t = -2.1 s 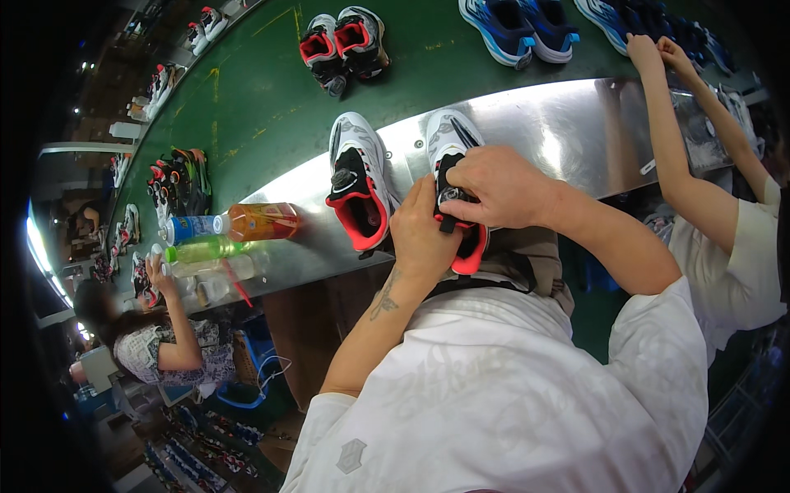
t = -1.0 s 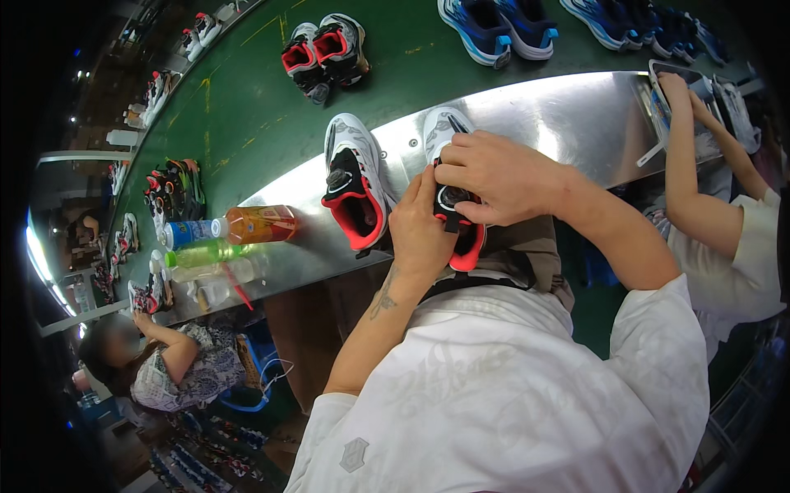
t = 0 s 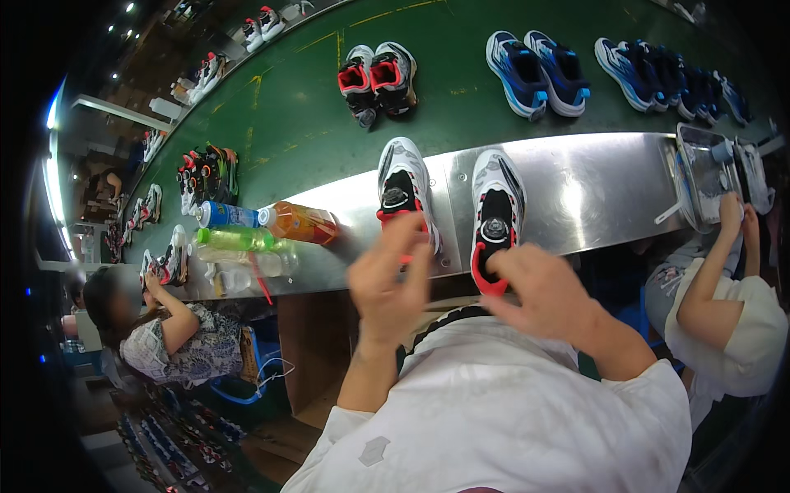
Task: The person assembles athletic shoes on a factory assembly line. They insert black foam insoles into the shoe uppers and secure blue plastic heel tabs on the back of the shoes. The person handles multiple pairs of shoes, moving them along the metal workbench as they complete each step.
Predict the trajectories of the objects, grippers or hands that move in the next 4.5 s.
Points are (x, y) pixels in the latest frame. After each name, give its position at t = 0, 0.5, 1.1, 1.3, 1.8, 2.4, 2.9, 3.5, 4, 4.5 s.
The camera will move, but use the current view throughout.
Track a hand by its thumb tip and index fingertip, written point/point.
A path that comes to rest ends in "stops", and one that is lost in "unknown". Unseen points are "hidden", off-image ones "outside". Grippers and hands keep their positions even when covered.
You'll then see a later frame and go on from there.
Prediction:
white, black and red sneaker: (402, 195) (429, 204) (424, 85) (400, 94) stops
white, black and red sneaker: (496, 218) (479, 189) (463, 83) (441, 90) stops
navy and light blue sneaker: (621, 74) (621, 74) (621, 74) (621, 74) (608, 69) (568, 178) (548, 206) (496, 246) (483, 249) (473, 243)
navy and light blue sneaker: (647, 74) (647, 74) (647, 74) (647, 74) (637, 64) (617, 190) (622, 202) stops
left hand: (419, 245)/(414, 212) (420, 220)/(416, 187) (399, 205)/(397, 196) (395, 211)/(393, 202) (405, 210)/(402, 202) (429, 202)/(426, 194) (527, 218)/(516, 218) (484, 254)/(503, 241) (485, 258)/(460, 214) (481, 260)/(458, 221)
right hand: (484, 295)/(488, 265) (479, 278)/(454, 246) (455, 123)/(447, 93) (514, 84)/(510, 75) (638, 102)/(634, 80) (584, 241)/(580, 201) (596, 244)/(602, 199) (506, 256)/(510, 211) (520, 264)/(512, 226) (498, 245)/(500, 229)

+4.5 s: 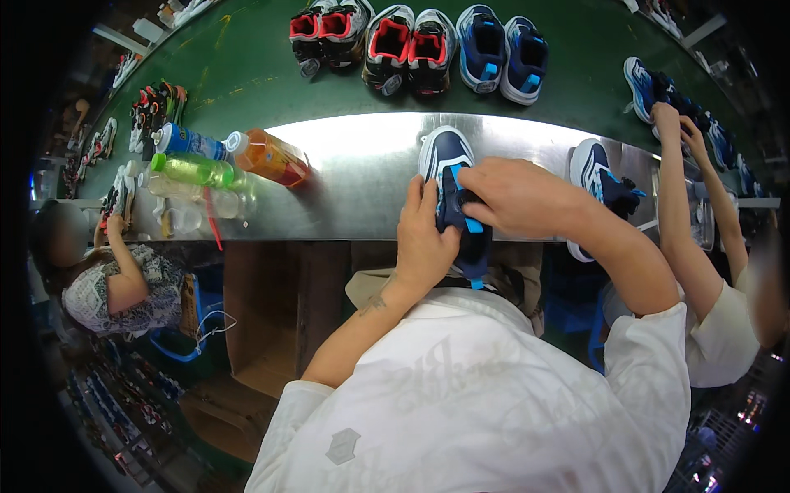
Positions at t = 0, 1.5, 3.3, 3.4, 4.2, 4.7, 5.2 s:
navy and light blue sneaker: (454, 201) (473, 203) (410, 176) stops
navy and light blue sneaker: (599, 195) (599, 195) (580, 198) (563, 188) (506, 194) (502, 197) (500, 198)
left hand: (448, 224)/(434, 180) (448, 230)/(444, 182) (358, 178)/(365, 137) (401, 189)/(410, 146) (467, 201)/(482, 143) (493, 209)/(528, 185) (491, 209)/(487, 180)
right hand: (472, 210)/(477, 196) (477, 226)/(477, 204) (564, 180)/(565, 172) (542, 174)/(544, 156) (487, 211)/(485, 163) (513, 224)/(523, 176) (513, 200)/(511, 185)

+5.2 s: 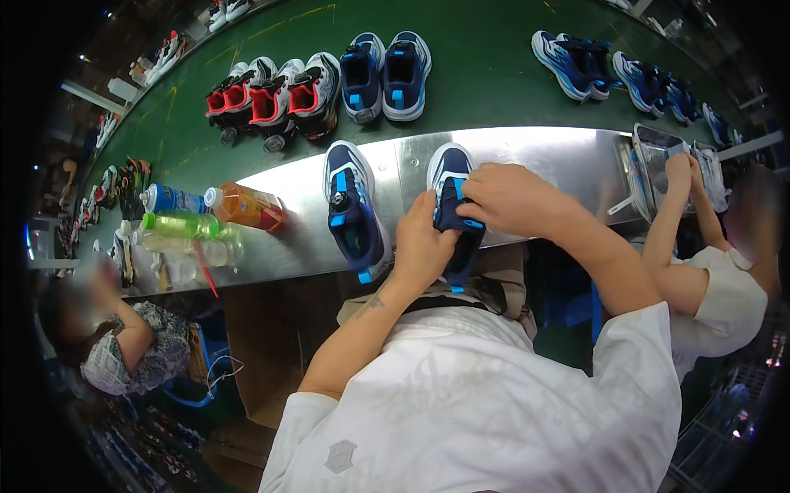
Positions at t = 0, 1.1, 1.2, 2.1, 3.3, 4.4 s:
navy and light blue sneaker: (354, 210) (354, 210) (354, 210) (354, 210) (354, 210) (409, 198)
navy and light blue sneaker: (454, 213) (462, 214) (461, 215) (465, 215) (466, 213) (474, 198)
left hand: (453, 224)/(444, 196) (450, 226)/(446, 194) (449, 226)/(444, 195) (447, 229)/(448, 195) (443, 229)/(445, 196) (391, 219)/(383, 203)
right hand: (471, 212)/(467, 197) (463, 221)/(466, 204) (459, 221)/(466, 205) (453, 223)/(470, 208) (453, 226)/(470, 210) (435, 294)/(418, 240)

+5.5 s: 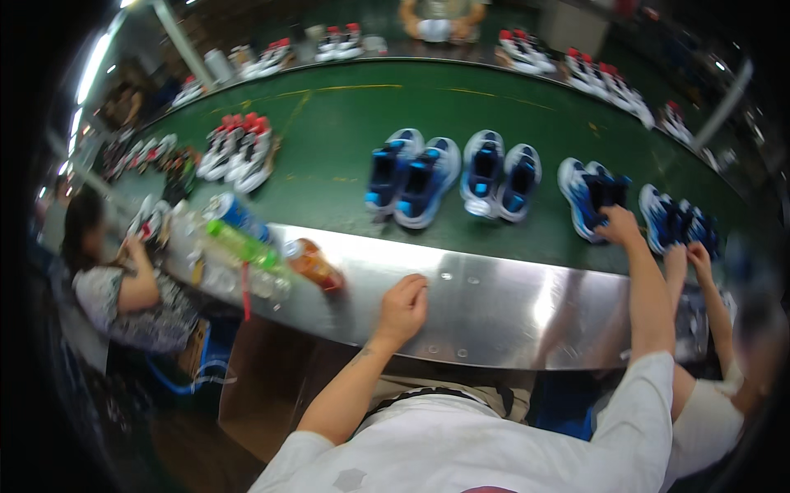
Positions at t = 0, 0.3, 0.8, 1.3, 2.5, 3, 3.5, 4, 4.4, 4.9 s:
navy and light blue sneaker: (579, 197) (560, 224) (492, 332) (441, 340) (450, 331) stops
navy and light blue sneaker: (606, 195) (593, 218) (550, 340) (547, 329) stops
left hand: (425, 288)/(429, 282) (429, 284)/(431, 277) (498, 329)/(487, 303) (440, 336)/(436, 320) (444, 338)/(438, 301) (440, 340)/(444, 305) stops
right hand: (600, 234)/(602, 214) (578, 261)/(588, 240) (554, 376)/(556, 344) (463, 354)/(446, 332) (455, 327)/(466, 325) (444, 334)/(470, 329) (446, 337)/(467, 329) (451, 341)/(468, 326) (448, 342)/(467, 329) (443, 335)/(468, 338)

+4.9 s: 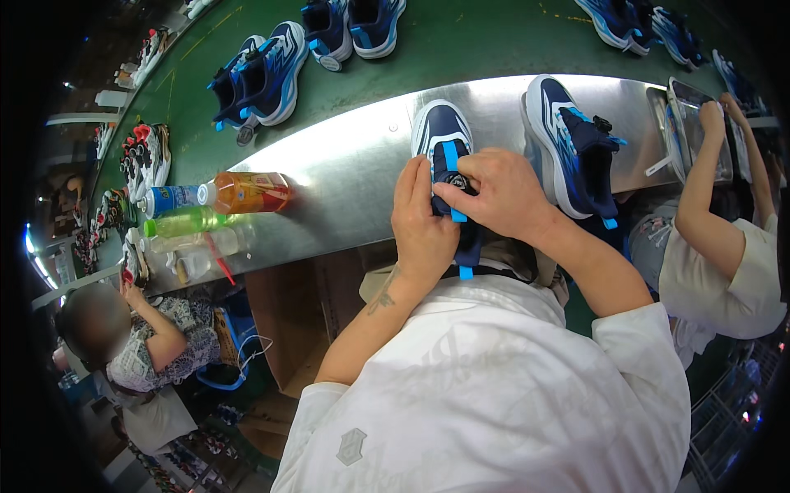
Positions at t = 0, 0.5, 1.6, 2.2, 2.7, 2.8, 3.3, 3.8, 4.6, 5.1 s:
navy and light blue sneaker: (451, 182) (371, 168) (372, 168) (372, 168) (372, 168) (372, 168) (372, 168) (372, 168) (372, 168) (417, 134)
navy and light blue sneaker: (571, 148) (574, 149) (490, 162) (486, 163) (492, 159) (490, 159) (494, 160) (496, 160) (501, 156) (467, 118)
left hand: (441, 202)/(428, 160) (364, 183)/(349, 150) (492, 181)/(511, 139) (484, 175)/(468, 138) (485, 170)/(472, 133) (484, 170)/(472, 136) (484, 169)/(473, 137) (481, 170)/(475, 137) (464, 202)/(442, 152) (377, 153)/(386, 141)
right hand: (441, 194)/(474, 187) (603, 151)/(592, 112) (505, 186)/(509, 129) (484, 172)/(500, 149) (484, 166)/(501, 149) (481, 165)/(501, 151) (490, 166)/(509, 149) (492, 166)/(509, 150) (531, 184)/(540, 178) (461, 194)/(441, 171)

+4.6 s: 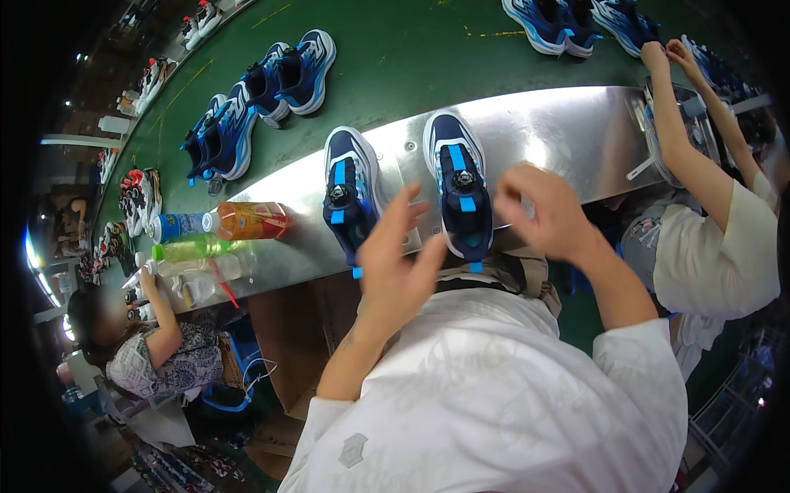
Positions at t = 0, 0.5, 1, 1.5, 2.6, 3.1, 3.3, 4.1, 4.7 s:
navy and light blue sneaker: (352, 197) (385, 168) (344, 42) stops
navy and light blue sneaker: (460, 185) (434, 147) (404, 11) (375, 30) stops
navy and light blue sneaker: (535, 22) (535, 22) (535, 22) (523, 38) (443, 181) (455, 178) (454, 174) (444, 205) (444, 205)
navy and light blue sneaker: (573, 25) (573, 25) (573, 25) (556, 22) (524, 176) stops
left hand: (428, 231)/(404, 186) (352, 187)/(363, 173) (347, 185)/(351, 172) (358, 178)/(359, 170) (438, 199)/(430, 191) (443, 179)/(437, 155) (440, 186)/(434, 159) (426, 222)/(422, 191) (425, 225)/(421, 191)
right hand: (490, 209)/(502, 202) (433, 221)/(413, 200) (437, 33)/(426, 21) (549, 65)/(549, 43) (467, 192)/(432, 174) (459, 172)/(466, 159) (453, 176)/(468, 158) (443, 221)/(460, 198) (445, 221)/(458, 197)

